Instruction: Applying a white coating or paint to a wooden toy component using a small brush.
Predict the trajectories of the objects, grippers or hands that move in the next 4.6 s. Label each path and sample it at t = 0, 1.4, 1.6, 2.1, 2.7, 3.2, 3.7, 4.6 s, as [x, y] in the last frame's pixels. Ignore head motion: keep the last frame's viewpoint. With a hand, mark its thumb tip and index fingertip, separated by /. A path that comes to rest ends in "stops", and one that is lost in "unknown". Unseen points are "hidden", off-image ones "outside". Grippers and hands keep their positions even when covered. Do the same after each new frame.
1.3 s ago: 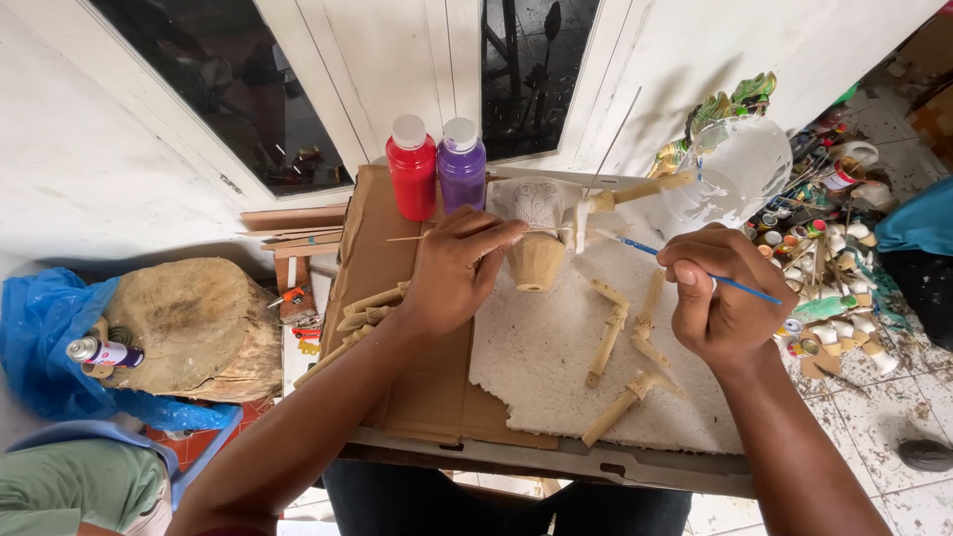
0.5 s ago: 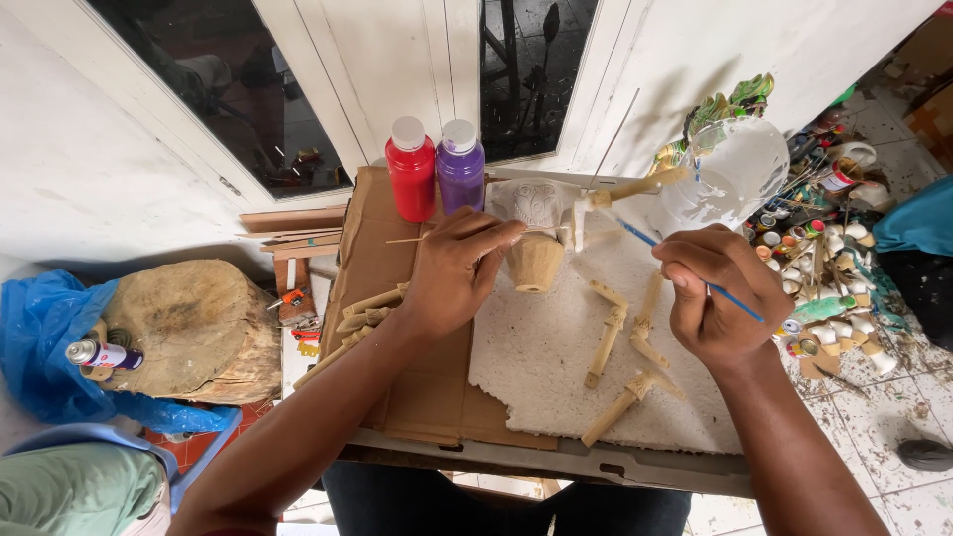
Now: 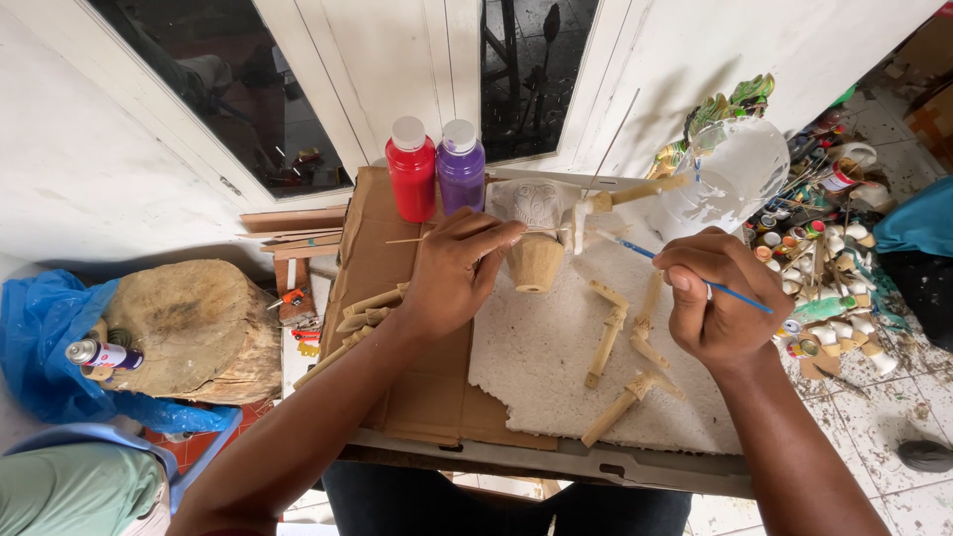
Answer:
blue-handled paintbrush: [682, 270] [684, 272] [687, 271] [695, 260] [678, 290] [681, 290] [685, 283] [681, 261]
right hand: [684, 266]/[665, 263] [685, 274]/[665, 268] [694, 271]/[668, 265] [706, 258]/[679, 255] [689, 295]/[669, 282] [692, 301]/[668, 279] [691, 290]/[666, 273] [690, 265]/[664, 258]

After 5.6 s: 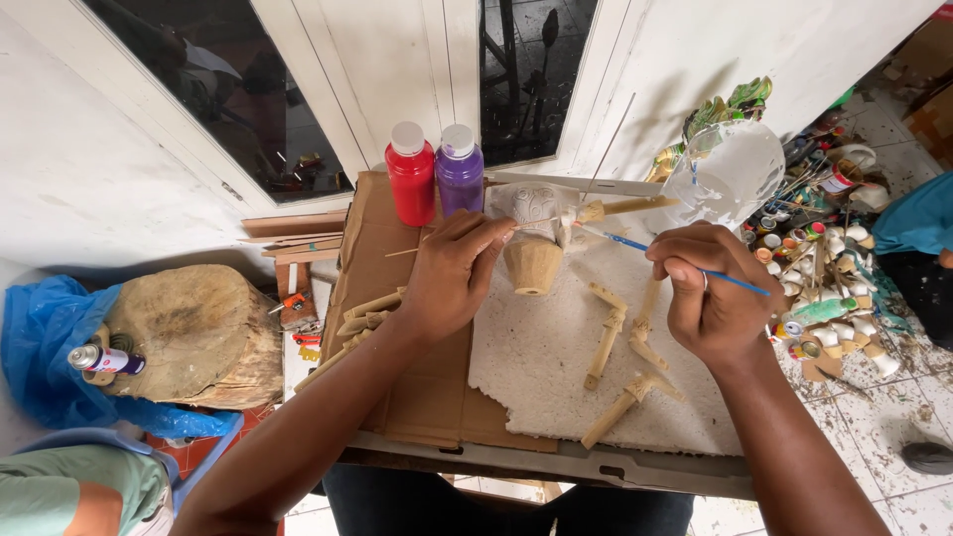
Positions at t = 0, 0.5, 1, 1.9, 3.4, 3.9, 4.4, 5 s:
blue-handled paintbrush: [673, 258] [671, 268] [662, 280] [652, 277] [681, 240] [787, 230] [763, 181] [795, 221]
right hand: [681, 258]/[655, 252] [678, 274]/[654, 263] [668, 292]/[648, 269] [651, 285]/[629, 271] [693, 237]/[662, 237] [796, 222]/[736, 243] [778, 165]/[757, 172] [814, 221]/[780, 204]

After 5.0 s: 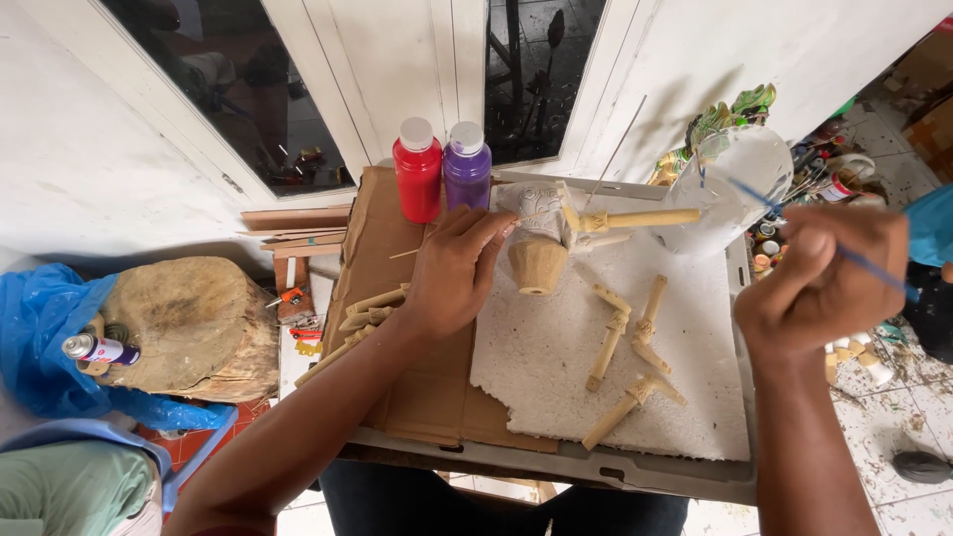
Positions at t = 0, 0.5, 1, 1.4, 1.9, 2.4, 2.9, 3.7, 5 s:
blue-handled paintbrush: [807, 228] [667, 263] [673, 263] [676, 263] [677, 259] [678, 254] [683, 252] [681, 260] [653, 280]
wooden toy limb on a thin skewer: [593, 223] [591, 235] stops
left hand: [498, 234]/[513, 219] [502, 237]/[515, 231] [502, 238]/[517, 230] [501, 238]/[518, 232] [499, 239]/[518, 233] [501, 238]/[518, 230] [502, 239]/[519, 234] [503, 241]/[520, 231] [510, 238]/[522, 239]
right hand: [827, 229]/[791, 210] [668, 265]/[647, 252] [679, 262]/[656, 252] [678, 261]/[656, 254] [681, 256]/[658, 253] [684, 255]/[659, 246] [691, 251]/[665, 247] [684, 255]/[664, 259] [652, 280]/[632, 280]

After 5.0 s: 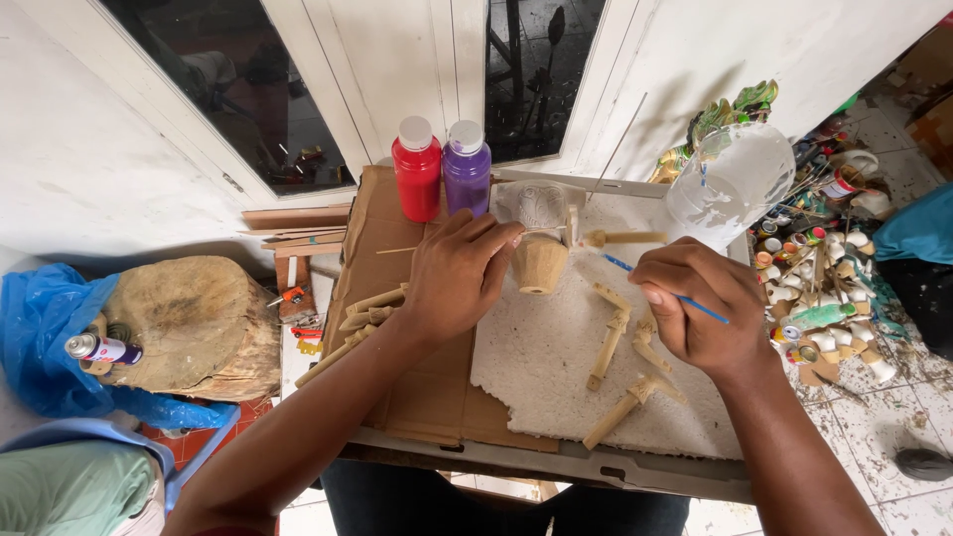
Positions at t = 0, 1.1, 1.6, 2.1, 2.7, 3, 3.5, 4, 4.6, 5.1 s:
blue-handled paintbrush: [652, 280] [674, 268] [697, 275] [693, 268] [685, 267] [683, 264] [686, 270] [689, 271] [670, 261] [659, 272]
wooden toy limb on a thin skewer: [596, 238] [595, 233] [595, 204] [603, 208] [603, 211] [603, 212] [604, 213] [604, 212] [599, 207] [597, 208]
right hand: [652, 280]/[631, 280] [682, 272]/[658, 260] [708, 272]/[681, 267] [699, 264]/[673, 259] [693, 270]/[668, 261] [691, 268]/[667, 255] [691, 269]/[672, 263] [693, 270]/[671, 265] [672, 267]/[653, 255] [661, 274]/[645, 267]

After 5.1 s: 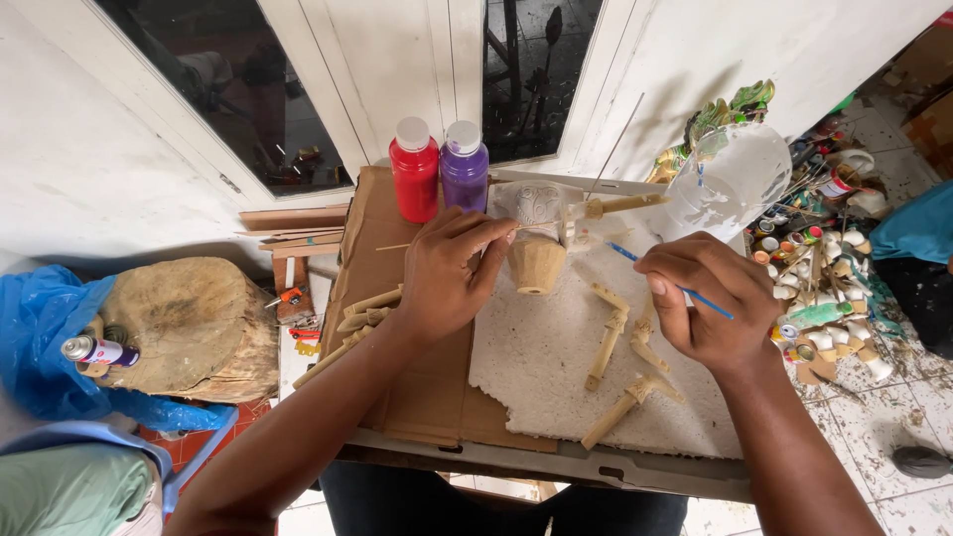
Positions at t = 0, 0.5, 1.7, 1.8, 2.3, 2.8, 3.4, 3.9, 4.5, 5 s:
blue-handled paintbrush: [657, 272] [656, 270] [829, 205] [845, 184] [760, 185] [780, 228] [617, 264] [607, 263] [606, 261] [596, 260]
wooden toy limb on a thin skewer: [594, 208] [592, 214] [589, 215] [591, 217] [594, 196] [574, 168] [565, 166] [558, 166] [551, 165] [549, 164]
left hand: [506, 235]/[516, 224] [501, 231]/[517, 231] [501, 232]/[508, 221] [502, 234]/[511, 225] [500, 231]/[510, 218] [505, 237]/[514, 227] [516, 249]/[522, 232] stops
right hand: [658, 274]/[642, 268] [658, 270]/[641, 272] [887, 211]/[827, 229] [883, 177]/[817, 216] [756, 165]/[769, 192] [791, 237]/[766, 228] [636, 288]/[612, 273] [615, 278]/[592, 267] [615, 276]/[595, 265] [601, 272]/[583, 263]

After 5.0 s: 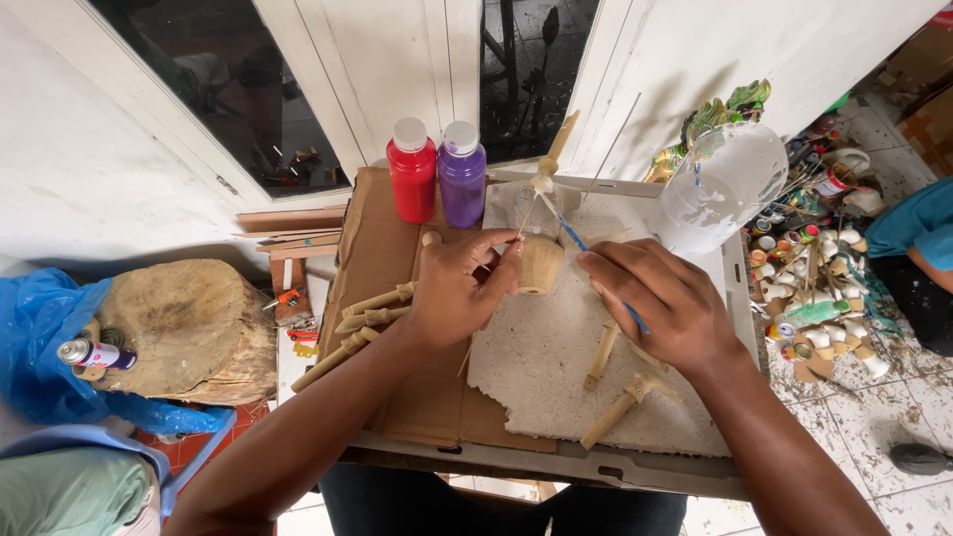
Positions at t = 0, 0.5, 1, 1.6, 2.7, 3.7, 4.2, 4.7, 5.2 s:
blue-handled paintbrush: [594, 261] [596, 262] [609, 261] [608, 261] [599, 260] [616, 269] [600, 268] [598, 261] [610, 265]
wooden toy limb on a thin skewer: [546, 165] [544, 165] [543, 166] [546, 168] [548, 171] [569, 174] [574, 173] [583, 183] [576, 177]
left hand: [516, 252]/[524, 230] [522, 259]/[525, 245] [522, 256]/[525, 243] [524, 257]/[526, 245] [522, 262]/[527, 251] [531, 265]/[540, 254] [530, 261]/[535, 251] [528, 260]/[533, 252] [523, 257]/[528, 249]
right hand: [600, 273]/[581, 264] [600, 274]/[582, 264] [620, 272]/[599, 264] [615, 271]/[597, 261] [605, 268]/[587, 257] [618, 273]/[599, 266] [604, 276]/[584, 269] [603, 270]/[587, 262] [614, 272]/[596, 266]

